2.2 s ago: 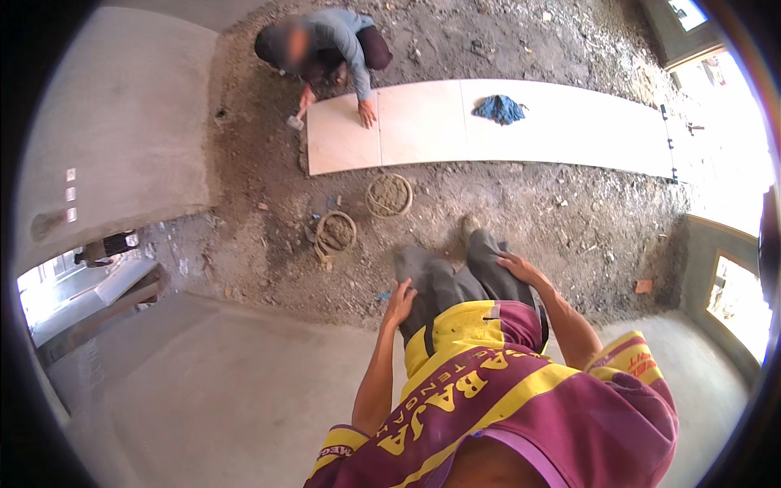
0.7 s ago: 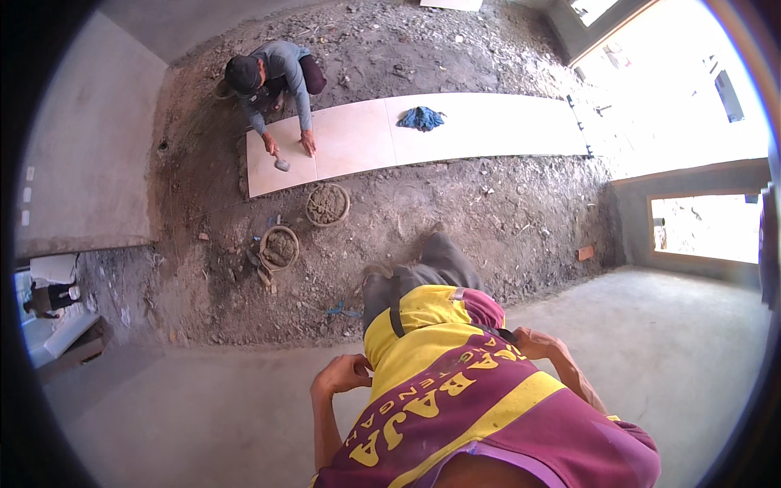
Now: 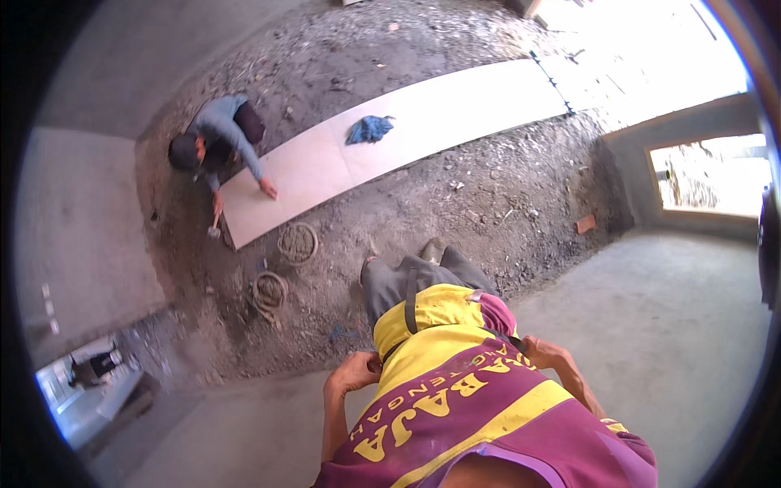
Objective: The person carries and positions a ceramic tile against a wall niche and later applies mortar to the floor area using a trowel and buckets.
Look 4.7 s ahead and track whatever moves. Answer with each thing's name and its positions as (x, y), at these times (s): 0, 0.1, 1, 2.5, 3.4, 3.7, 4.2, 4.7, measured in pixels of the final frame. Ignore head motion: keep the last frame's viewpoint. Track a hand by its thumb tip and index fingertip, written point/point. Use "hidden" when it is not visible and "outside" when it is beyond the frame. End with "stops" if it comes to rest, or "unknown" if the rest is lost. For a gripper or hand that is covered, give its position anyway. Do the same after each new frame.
left hand: (382, 377)/(379, 369) (387, 366)/(382, 356) (451, 186)/(439, 181) (590, 91)/(583, 88) (656, 39)/(656, 41) unknown
right hand: (508, 366)/(508, 353) (509, 366)/(509, 353) (527, 314)/(520, 312) (642, 145)/(641, 147) (659, 81)/(658, 82) (677, 71)/(673, 72) (678, 74)/(675, 75) (661, 60)/(659, 63)

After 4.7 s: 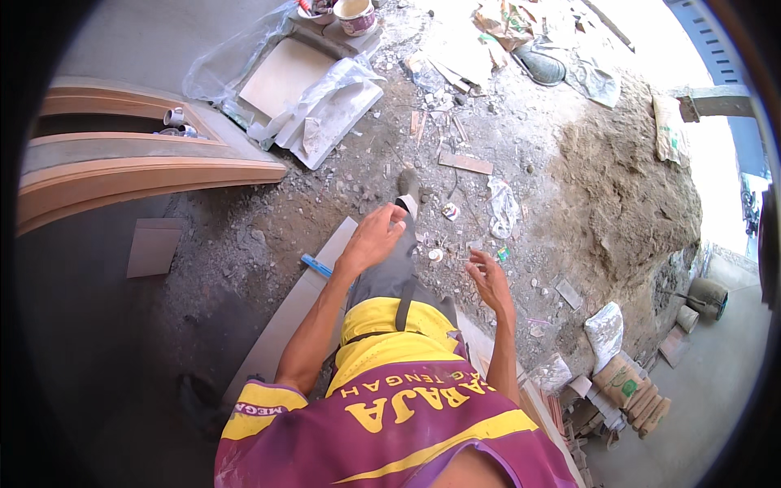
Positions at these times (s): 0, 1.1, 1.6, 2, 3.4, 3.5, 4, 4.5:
beige ceramic tile with red-brown back: (286, 78) (286, 78) (286, 78) (286, 78) (320, 101) stops
left hand: (402, 224)/(401, 215) (363, 114)/(362, 125) (341, 82)/(335, 113) (316, 87)/(299, 116) (286, 130)/(285, 137) stops
right hand: (469, 272)/(473, 261) (526, 54)/(528, 56) (392, 6)/(393, 8) (334, 48)/(335, 52) (342, 63)/(347, 63) (341, 63)/(345, 60) (341, 62)/(345, 66) (339, 59)/(339, 65)

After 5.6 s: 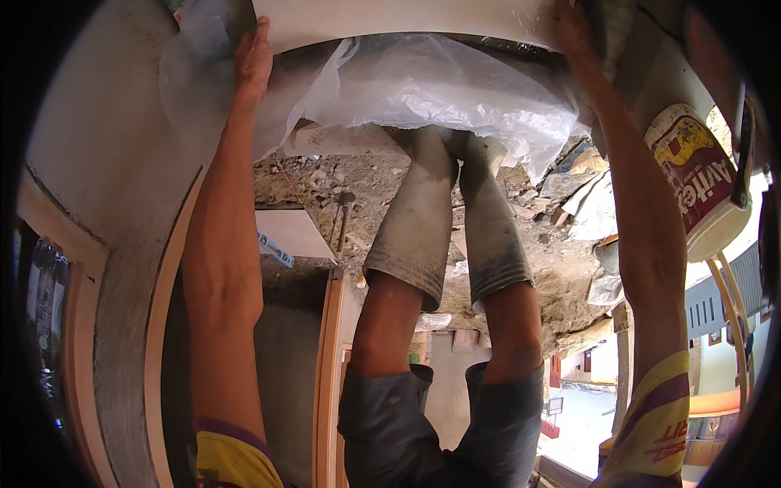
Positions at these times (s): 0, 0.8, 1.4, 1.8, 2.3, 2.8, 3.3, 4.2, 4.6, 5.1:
beige ceramic tile with red-brown back: (405, 12) outside (435, 14) (423, 275) (432, 485) (571, 425) (644, 392) hidden hidden hidden
left hand: (263, 18)/(263, 27) outside/(233, 1) (179, 102)/(210, 130) (163, 346)/(190, 330) outside/(253, 484) outside (636, 442)/(619, 441) unknown
right hand: outside/(567, 2) outside (648, 132)/(625, 133) (618, 316)/(595, 309) (569, 435)/(554, 418) (604, 403)/(591, 393) (623, 406)/(612, 402) unknown

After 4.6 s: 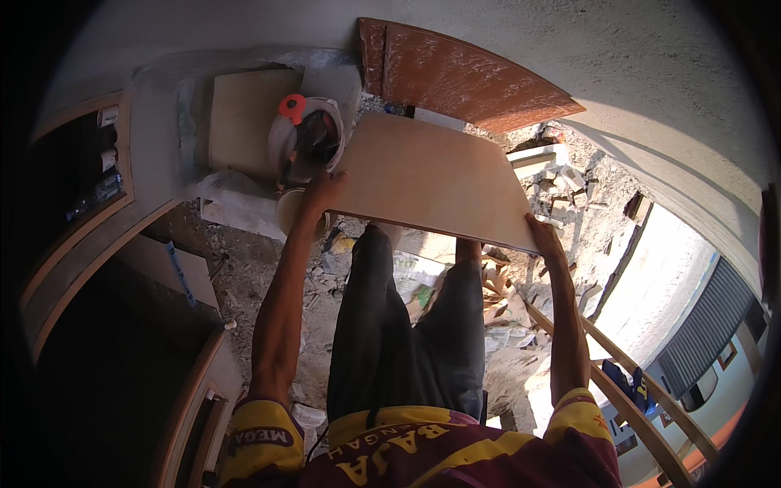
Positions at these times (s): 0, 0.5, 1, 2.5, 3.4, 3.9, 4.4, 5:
beige ceramic tile with red-brown back: (430, 177) (425, 153) (433, 138) (463, 83) (479, 92) (475, 89) (466, 83) (466, 83)
left hand: (345, 168)/(336, 179) (344, 136)/(327, 116) (352, 111)/(352, 117) (372, 27)/(362, 52) (396, 37)/(382, 47) (380, 51)/(374, 54) (383, 308)/(374, 309) (413, 364)/(410, 360)
right hand: (529, 210)/(524, 228) (522, 172)/(524, 193) (533, 159)/(532, 172) (571, 101)/(549, 117) (575, 120)/(572, 120) (566, 125)/(577, 125) (553, 226)/(572, 205) (579, 248)/(588, 233)

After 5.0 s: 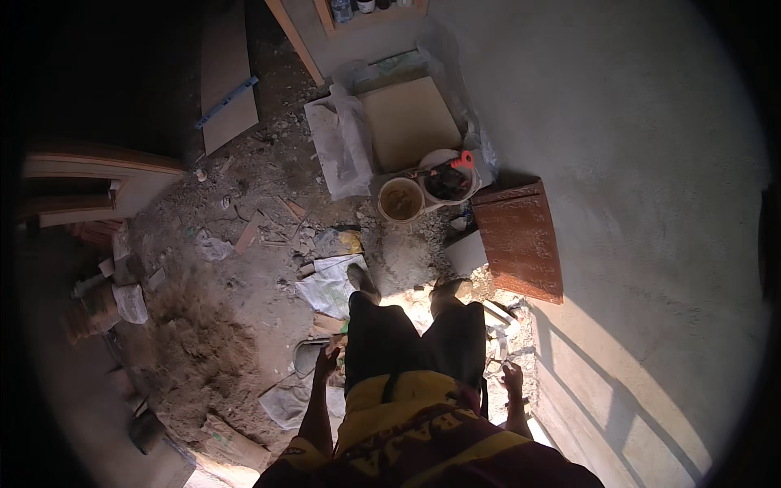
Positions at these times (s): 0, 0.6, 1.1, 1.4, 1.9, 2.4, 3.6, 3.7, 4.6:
beige ceramic tile with red-brown back: (409, 122) (409, 122) (409, 122) (409, 122) (409, 122) (409, 122) (409, 122) (409, 122) (374, 138)
left hand: (339, 348)/(330, 346) (277, 337)/(275, 338) (293, 306)/(295, 309) (268, 273)/(272, 276) (203, 211)/(203, 206) (216, 162)/(219, 160) (364, 85)/(365, 87) (366, 89)/(365, 89) (357, 104)/(357, 100)
right hand: (502, 366)/(510, 364) (450, 280)/(459, 272) (406, 230)/(410, 232) (378, 233)/(376, 243) (329, 250)/(329, 257) (320, 265)/(333, 260) (393, 159)/(398, 164) (394, 167)/(401, 174) (395, 171)/(395, 180)

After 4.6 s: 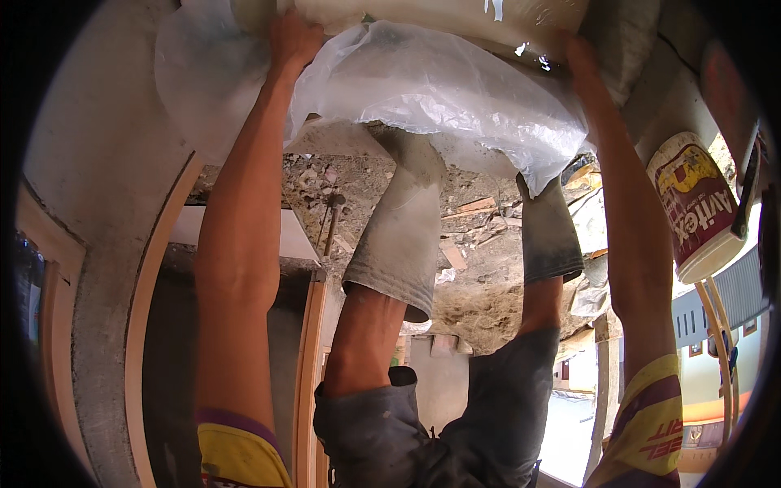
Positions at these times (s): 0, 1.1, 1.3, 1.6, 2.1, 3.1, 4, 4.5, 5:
beige ceramic tile with red-brown back: (439, 12) (444, 18) (444, 18) (437, 11) (431, 3) (687, 414) outside (425, 401) (395, 326)
left hand: (315, 22)/(302, 17) (304, 8)/(292, 17) (311, 7)/(303, 15) (323, 24)/(311, 24) outside/(269, 20) (76, 345)/(117, 285) outside/(343, 482) (291, 378)/(293, 370) (291, 312)/(299, 302)
right hand: (554, 28)/(557, 34) (571, 19)/(563, 28) (574, 19)/(564, 25) (571, 21)/(564, 29) (596, 23)/(588, 30) (693, 263)/(649, 259) (594, 402)/(584, 393) (550, 361)/(540, 357) (556, 328)/(546, 328)

